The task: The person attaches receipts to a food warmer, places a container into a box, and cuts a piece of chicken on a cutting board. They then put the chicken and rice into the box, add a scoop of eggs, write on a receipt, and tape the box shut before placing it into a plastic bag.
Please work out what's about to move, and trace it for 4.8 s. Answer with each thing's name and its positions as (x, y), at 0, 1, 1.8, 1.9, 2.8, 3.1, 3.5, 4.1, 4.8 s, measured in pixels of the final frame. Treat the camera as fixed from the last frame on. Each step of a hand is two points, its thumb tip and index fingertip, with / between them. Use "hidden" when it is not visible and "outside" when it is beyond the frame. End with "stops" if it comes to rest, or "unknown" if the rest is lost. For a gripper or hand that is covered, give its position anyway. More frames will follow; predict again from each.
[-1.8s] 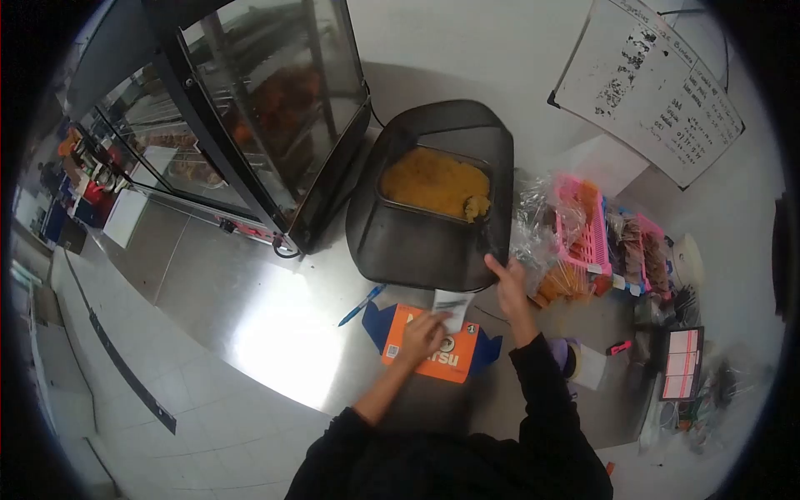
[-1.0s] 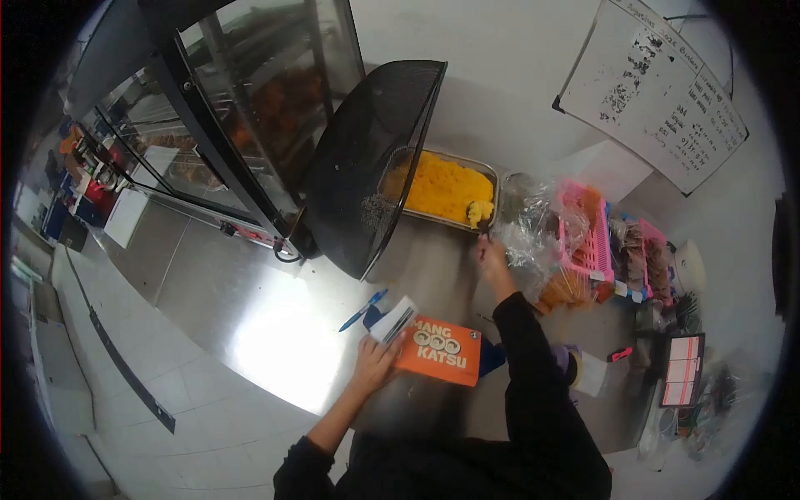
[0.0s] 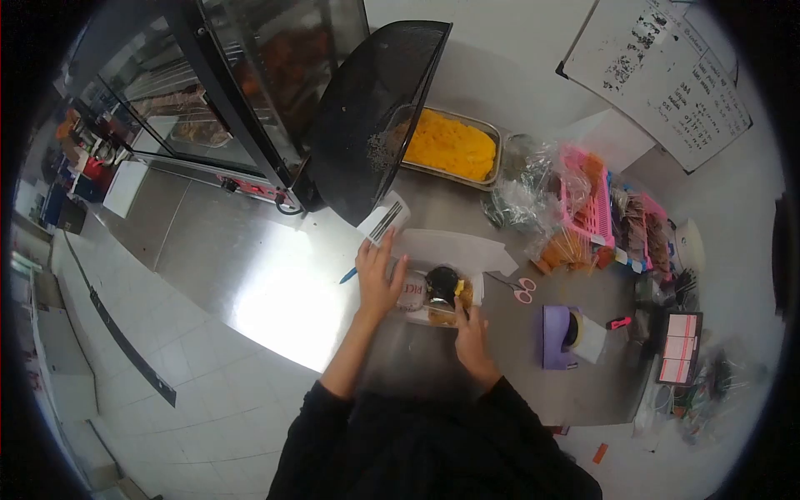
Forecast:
white paper receipt: (384, 219) (395, 333) (490, 360) stops
black serving ladle: (444, 286) (489, 170) stops
blue pen: (350, 274) (350, 274) (381, 335) (406, 372) (407, 380) (479, 369) (490, 379) (490, 393) (486, 395)
left hand: (404, 258)/(391, 228) (402, 349)/(381, 318) (391, 335)/(383, 332) (411, 351)/(401, 357) (402, 367)/(399, 368) (477, 363)/(469, 360) (482, 364)/(479, 360) (484, 374)/(480, 374) (476, 374)/(471, 377)
right hand: (465, 325)/(459, 298) (529, 231)/(549, 212) (517, 328)/(522, 318) (530, 280)/(532, 273) (532, 259)/(549, 244) (502, 372)/(518, 352) (480, 379)/(497, 356) (483, 391)/(499, 358) (482, 391)/(497, 357)

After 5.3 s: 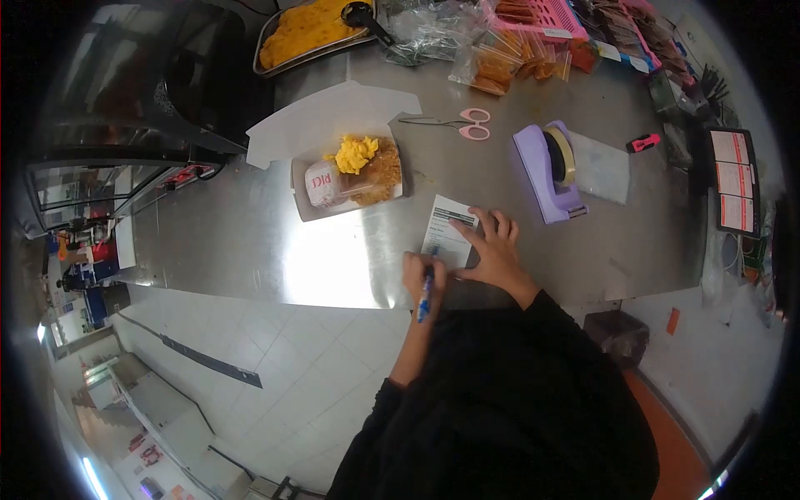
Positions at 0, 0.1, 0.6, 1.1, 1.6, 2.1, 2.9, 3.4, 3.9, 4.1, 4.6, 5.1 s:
orange takeaway box: (346, 169) (346, 169) (346, 169) (345, 165) (345, 172) (340, 176) (338, 173) (440, 233) (635, 242) stops
blue pen: (428, 287) (425, 290) (445, 270) (438, 248) stops
left hand: (437, 259)/(432, 262) (431, 259)/(427, 263) (438, 243)/(439, 236) (264, 153)/(259, 145) (295, 188)/(290, 173) (284, 201)/(283, 178) (295, 205)/(301, 188) (325, 190)/(335, 175) (583, 216)/(576, 207) (588, 240)/(582, 233) (545, 187)/(549, 173) (555, 134)/(555, 126)
right hand: (458, 273)/(455, 224) (457, 273)/(455, 224) (463, 286)/(463, 227) (386, 113)/(387, 91) (378, 162)/(370, 148) (370, 174)/(371, 145) (355, 214)/(342, 163) (444, 286)/(469, 206) (627, 272)/(656, 248) stops

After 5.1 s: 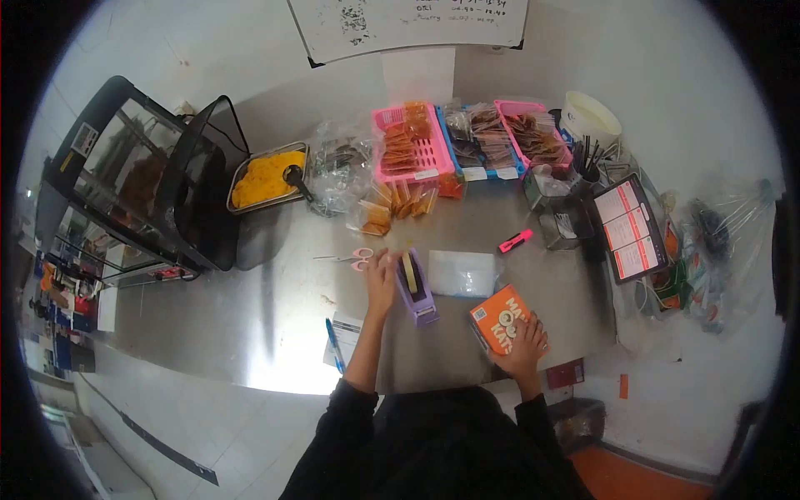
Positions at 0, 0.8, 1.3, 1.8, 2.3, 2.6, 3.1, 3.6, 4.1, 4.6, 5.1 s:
orange takeaway box: (506, 324) (506, 324) (506, 321) (507, 323) (510, 324) (509, 322) (506, 330) (509, 323) (509, 323) (527, 322) (537, 311)
white paper receipt: (341, 341) (341, 341) (341, 341) (341, 341) (341, 341) (341, 341) (344, 322) (504, 337) (523, 342) (538, 331) (549, 311)
left hand: (391, 259)/(398, 253) (408, 292)/(406, 290) (423, 321)/(422, 320) (421, 329)/(421, 328) (489, 346)/(488, 350) (484, 346)/(477, 342) (346, 309)/(338, 302) (417, 301)/(412, 295) (425, 321)/(426, 328) (522, 335)/(532, 308) (516, 320)/(530, 286)
right hand: (492, 350)/(517, 322) (494, 349)/(517, 324) (494, 348)/(518, 323) (494, 350)/(518, 322) (497, 350)/(520, 322) (493, 347)/(519, 323) (477, 331)/(492, 317) (502, 338)/(523, 325) (517, 347)/(544, 335) (532, 343)/(555, 325) (561, 323)/(577, 301)

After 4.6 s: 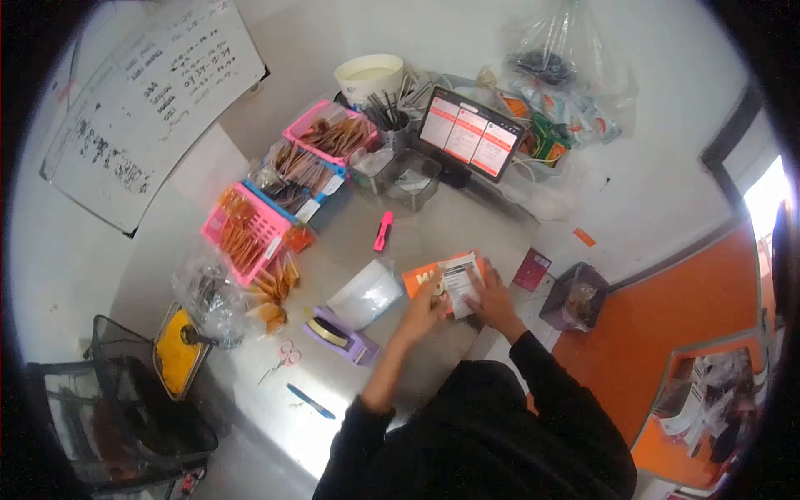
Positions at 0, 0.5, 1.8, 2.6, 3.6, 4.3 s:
orange takeaway box: (445, 286) (447, 269) (438, 257) stops
white paper receipt: (461, 284) (456, 260) (447, 240) stops
clear plastic bag: hidden hidden hidden hidden (636, 200) (600, 271)
left hand: (447, 304)/(437, 275) (435, 294)/(420, 259) (565, 210)/(566, 200) (568, 193)/(563, 179) (598, 193)/(611, 197) (566, 244)/(564, 244)
right hand: (465, 297)/(470, 268) (473, 261)/(470, 233) (571, 182)/(570, 181) (563, 175)/(557, 166) (680, 179)/(682, 160) (641, 268)/(655, 252)

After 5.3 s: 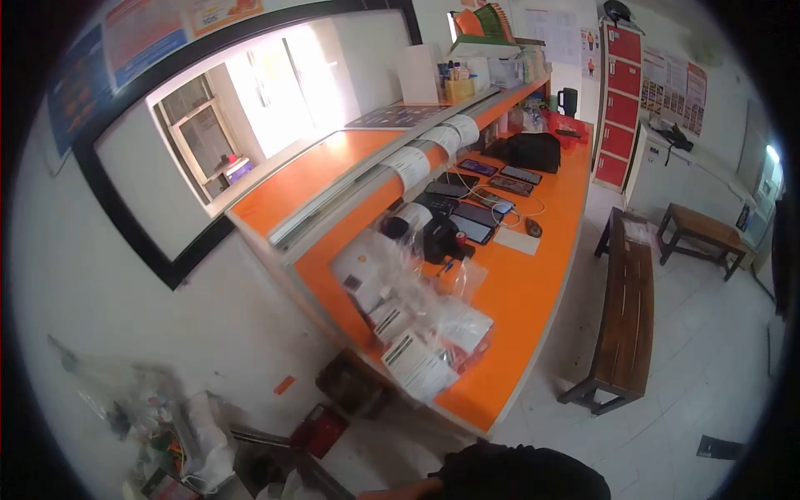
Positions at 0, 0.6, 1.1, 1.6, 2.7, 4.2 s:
clear plastic bag: hidden hidden hidden (345, 458) (351, 465) outside
left hand: (267, 472)/(262, 470) (265, 449)/(251, 447) unknown
right hand: outside (350, 468)/(355, 466) unknown

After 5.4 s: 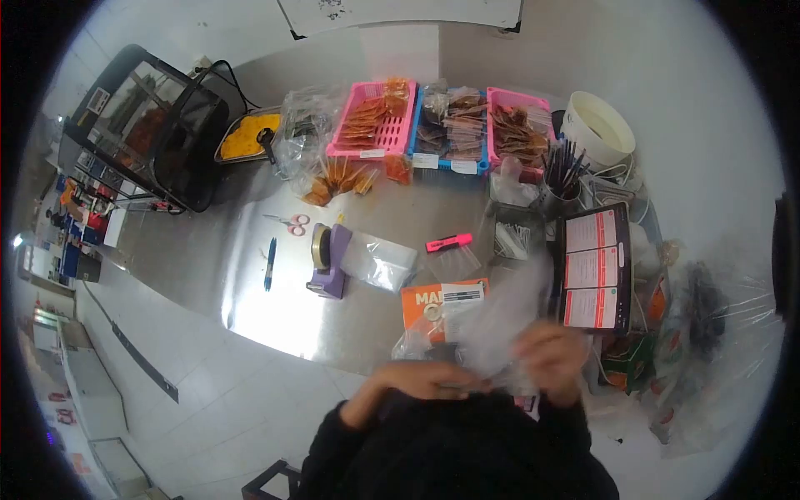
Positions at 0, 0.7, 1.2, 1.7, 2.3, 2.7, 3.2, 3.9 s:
orange takeaway box: (444, 311) (445, 311) (450, 306) (478, 361) (450, 330) (451, 329) (482, 389) (450, 326)
white paper receipt: (464, 307) (466, 312) (471, 304) (488, 367) (490, 372) (492, 376) (494, 382) hidden
clear plastic bag: (488, 322) (481, 367) (504, 374) (475, 375) (428, 356) (469, 341) (511, 325) (482, 325)
left hand: (461, 393)/(480, 367) (456, 339)/(476, 291) (450, 316)/(472, 285) (467, 401)/(503, 345) (468, 349)/(476, 307) (474, 337)/(481, 305) (438, 403)/(467, 383) (488, 351)/(489, 322)
right hand: (523, 336)/(525, 333) (537, 394)/(549, 374) (562, 413)/(572, 402) (514, 363)/(516, 340) (470, 371)/(467, 340) (564, 272)/(561, 231) (552, 233)/(549, 195) (469, 300)/(459, 293)

